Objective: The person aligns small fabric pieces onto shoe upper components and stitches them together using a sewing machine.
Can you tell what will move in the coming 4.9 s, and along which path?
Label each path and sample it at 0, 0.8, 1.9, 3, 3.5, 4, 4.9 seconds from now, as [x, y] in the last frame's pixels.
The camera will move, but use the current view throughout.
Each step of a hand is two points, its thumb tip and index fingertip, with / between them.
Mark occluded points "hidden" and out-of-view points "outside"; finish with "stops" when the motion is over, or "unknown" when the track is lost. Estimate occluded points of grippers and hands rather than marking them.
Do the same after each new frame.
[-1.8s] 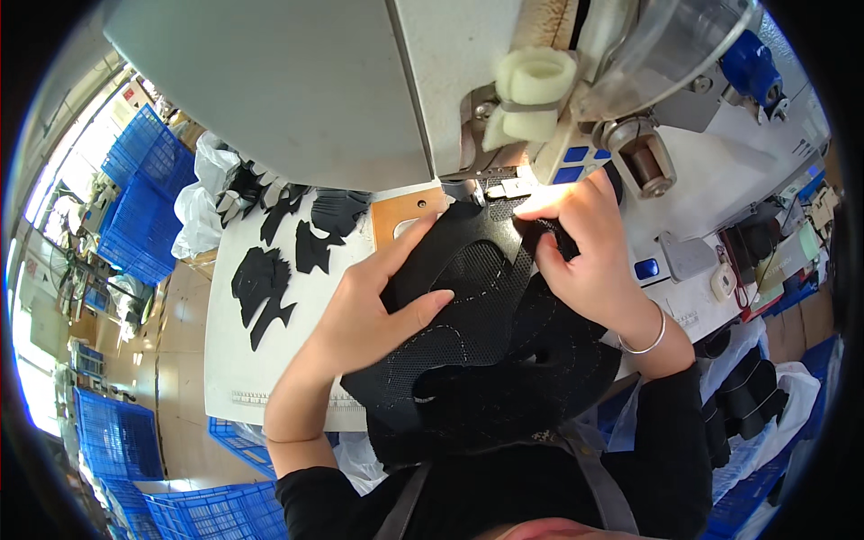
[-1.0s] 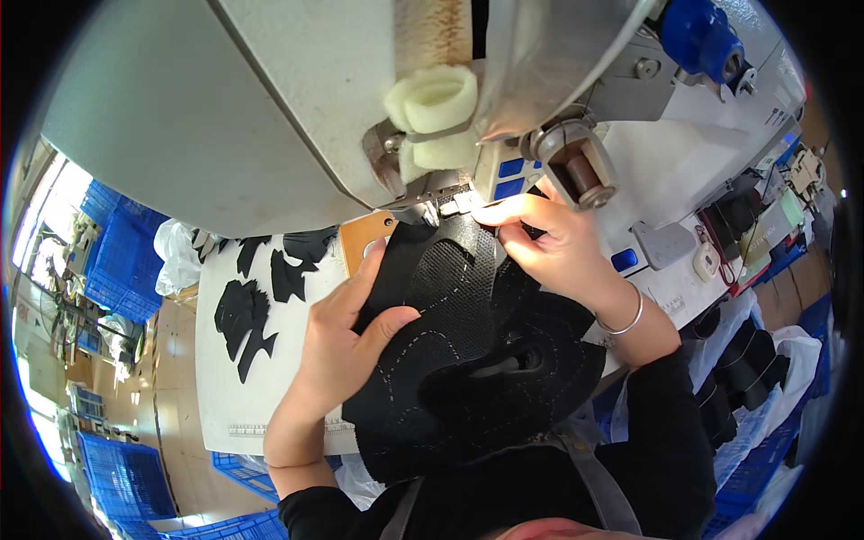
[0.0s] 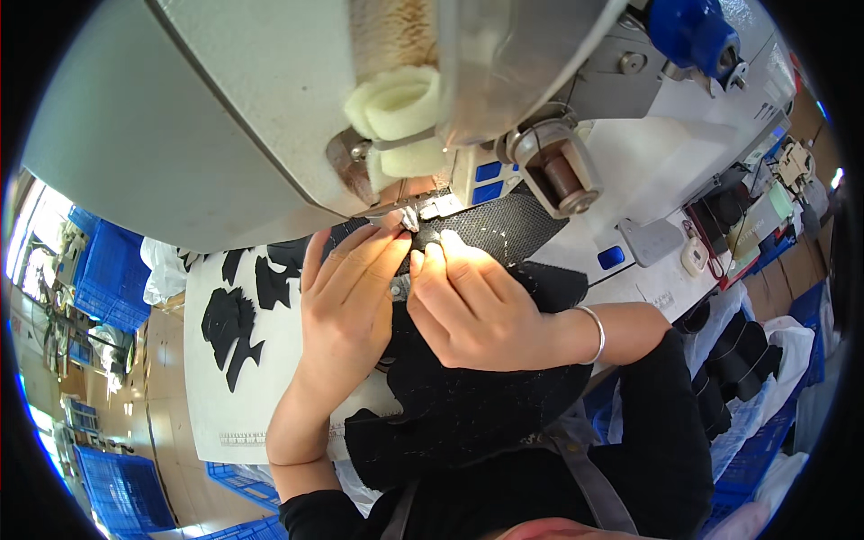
black mesh shoe upper: [466, 236] [447, 266] [415, 309] [384, 300] [433, 272] [446, 264] [419, 280]
small black fabric piece: [271, 285] [271, 285] [271, 285] [313, 315] [377, 295] [409, 290] [407, 323]
left hand: [378, 276]/[400, 241] [403, 274]/[412, 238] [389, 306]/[402, 273] [299, 342]/[302, 310] [393, 324]/[404, 298] [418, 309]/[429, 285] [418, 254]/[401, 254]
right hand: [430, 287]/[435, 273] [534, 311]/[476, 289] [483, 279]/[467, 258] [493, 269]/[457, 242] [441, 357]/[432, 330] [444, 342]/[442, 332] [448, 321]/[454, 350]

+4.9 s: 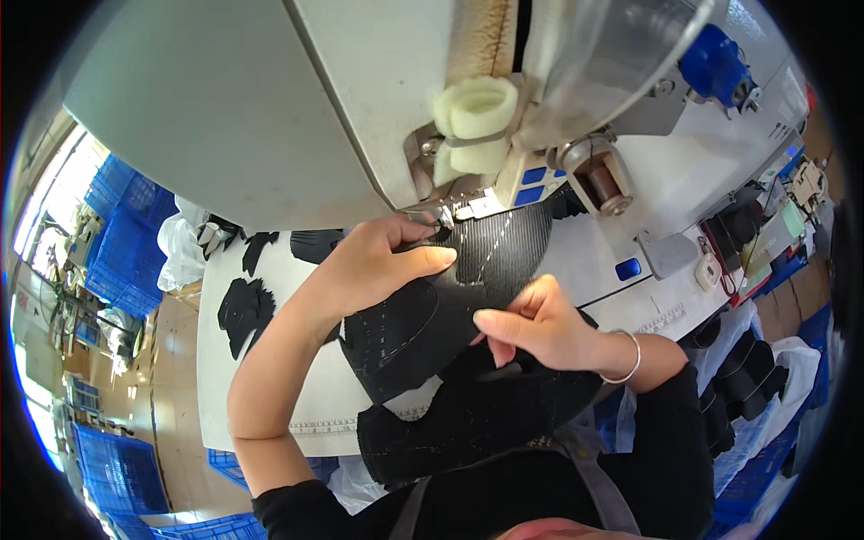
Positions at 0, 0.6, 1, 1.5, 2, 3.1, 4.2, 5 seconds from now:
black mesh shoe upper: [452, 277] [444, 279] [438, 289] [418, 284] [429, 243] [468, 230] hidden hidden
black mesh shoe upper: [486, 398] [486, 398] [486, 398] [486, 398] [486, 398] [486, 398] [486, 398] [468, 360]
small black fabric piece: [439, 317] [457, 311] [477, 303] [455, 279] [461, 246] [441, 232] hidden hidden
left hand: [453, 251]/[435, 251] [450, 237]/[452, 250] [456, 251]/[448, 238] [423, 249]/[392, 242] [436, 304]/[449, 263] [404, 258]/[417, 242] [362, 219]/[364, 206] [257, 361]/[244, 349]
right hand: [479, 318]/[481, 347] [490, 296]/[488, 325] [503, 261]/[511, 290] [491, 245]/[497, 281] [471, 270]/[481, 304] [504, 268]/[501, 255] [549, 187]/[545, 163] [552, 331]/[552, 294]

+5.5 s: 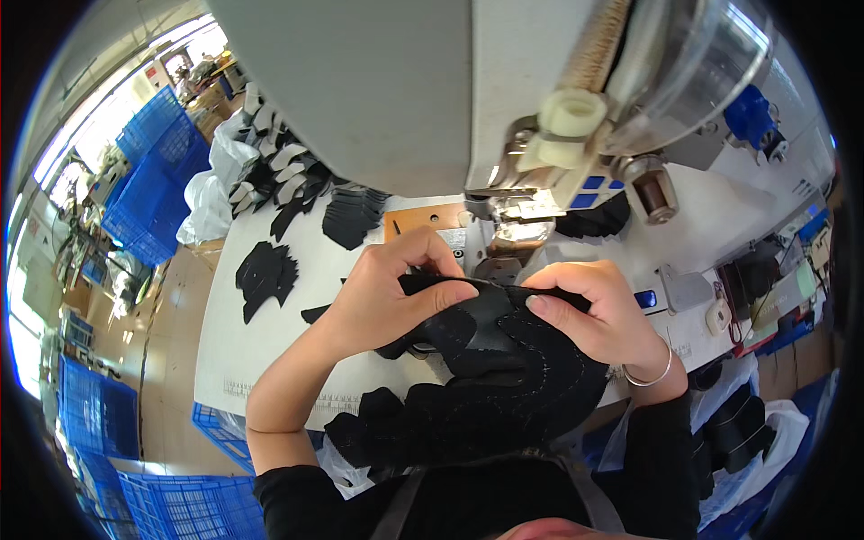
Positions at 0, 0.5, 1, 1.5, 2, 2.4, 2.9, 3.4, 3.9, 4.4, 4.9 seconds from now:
black mesh shoe upper: [493, 358] [495, 332] [498, 321] [481, 320] [500, 316] [489, 306] [466, 284] [457, 316] [478, 325] [478, 307] [507, 261]
small black fabric piece: [466, 310] [476, 265] [487, 242] [472, 247] [491, 244] [484, 234] [467, 226] [461, 246] [474, 253] [470, 238] [458, 232]
left hand: [466, 293]/[449, 280] [467, 250]/[475, 229] [462, 219]/[461, 194] [453, 216]/[443, 196] [452, 272]/[481, 241] [440, 255]/[467, 226] [439, 257]/[445, 205] [443, 300]/[440, 231] [459, 321]/[438, 243] [440, 291]/[430, 226] [484, 298]/[491, 248]
right hand: [529, 305]/[525, 290] [539, 264]/[532, 244] [541, 242]/[553, 240] [531, 246]/[526, 221] [527, 264]/[527, 235] [527, 251]/[529, 235] [544, 261]/[530, 250] [550, 256]/[536, 250] [554, 248]/[543, 239] [545, 244]/[537, 230] [530, 266]/[525, 245]

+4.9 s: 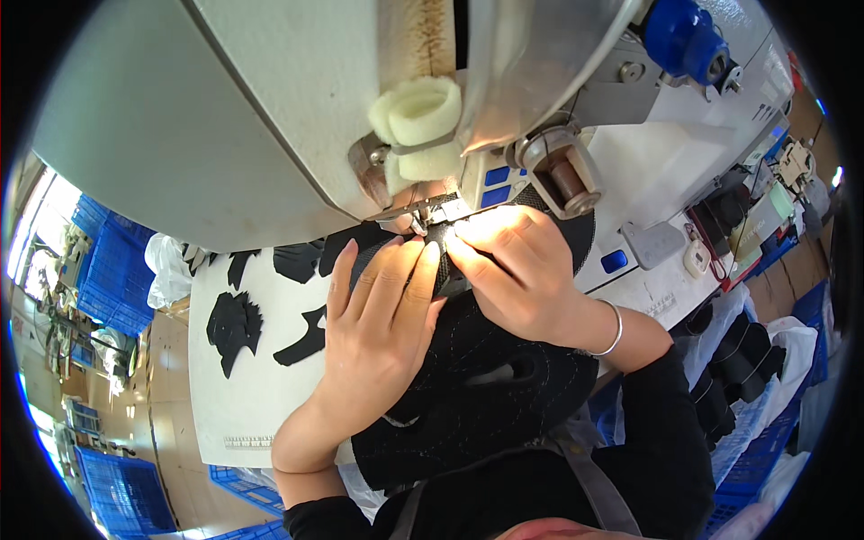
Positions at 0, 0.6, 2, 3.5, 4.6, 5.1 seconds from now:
black mesh shoe upper: [445, 270] [479, 235] [458, 275] [407, 308] [459, 262] [424, 282]
small black fabric piece: [304, 340] [304, 340] [304, 340] [287, 323] [418, 283] [418, 324]
left hand: [436, 310]/[427, 260] [392, 284]/[412, 251] [411, 269]/[427, 242] [301, 335]/[291, 331] [436, 315]/[437, 286] [425, 253]/[412, 268]
right hand: [477, 265]/[463, 247] [446, 291]/[446, 274] [465, 307]/[468, 310] [498, 311]/[479, 297] [461, 325]/[464, 348] [457, 321]/[469, 365]

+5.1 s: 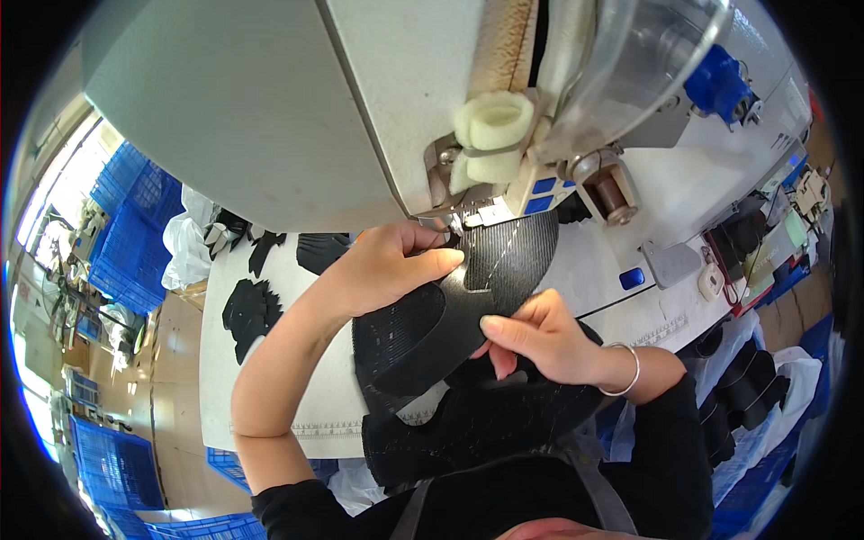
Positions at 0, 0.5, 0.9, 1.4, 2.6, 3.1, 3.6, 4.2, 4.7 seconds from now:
black mesh shoe upper: [452, 283] [447, 293] [444, 300] [420, 319] [472, 249] [478, 238] [367, 256] hidden hidden
black mesh shoe upper: [493, 412] [493, 412] [493, 412] [493, 412] [493, 412] [493, 412] [493, 412] [493, 412] [483, 379]
small black fabric piece: [445, 324] [467, 314] [482, 302] [461, 287] [443, 238] [444, 240] hidden hidden hidden
left hand: [454, 256]/[439, 270] [452, 235]/[461, 254] [460, 250]/[458, 249] [448, 249]/[429, 238] [418, 262]/[441, 257] [407, 260]/[424, 250] [427, 267]/[441, 244] [370, 223]/[371, 210] [257, 347]/[242, 341]
right hand: [482, 324]/[489, 368] [499, 294]/[503, 328] [504, 258]/[511, 293] [494, 255]/[501, 290] [515, 275]/[509, 262] [512, 283]/[507, 263] [540, 239]/[537, 214] [539, 171]/[534, 157] [531, 351]/[524, 298]

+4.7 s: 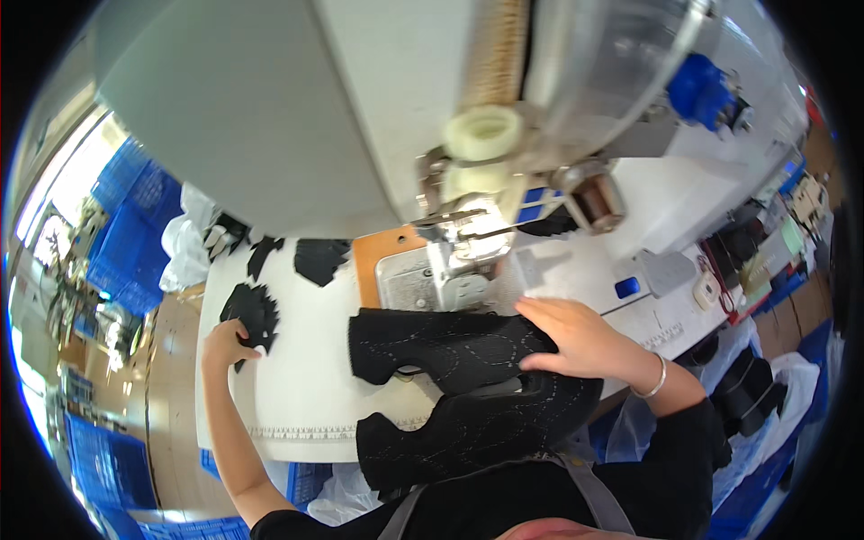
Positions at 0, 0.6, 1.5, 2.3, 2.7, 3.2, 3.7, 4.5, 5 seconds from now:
black mesh shoe upper: [479, 378] [447, 364] [477, 338] [483, 322] [476, 324] [467, 286] [409, 334] [453, 321] [462, 274]
small black fabric piece: [247, 344] [316, 324] [450, 275] [460, 265] [450, 265] [460, 253] [402, 278] [436, 269] [426, 239]
left hand: [258, 345]/[244, 339] [303, 329]/[302, 318] [437, 267]/[433, 247] [422, 290]/[435, 256] [415, 287]/[441, 262] [421, 296]/[442, 252] [432, 316]/[417, 245] [433, 341]/[410, 272] [392, 308]/[391, 278]
right hand: [528, 355]/[522, 304] [534, 316]/[535, 294] [509, 272]/[501, 247] [504, 255]/[498, 231] [505, 274]/[499, 249] [528, 297]/[521, 254] [536, 260]/[509, 248] [522, 258]/[510, 251] [512, 265]/[501, 250]

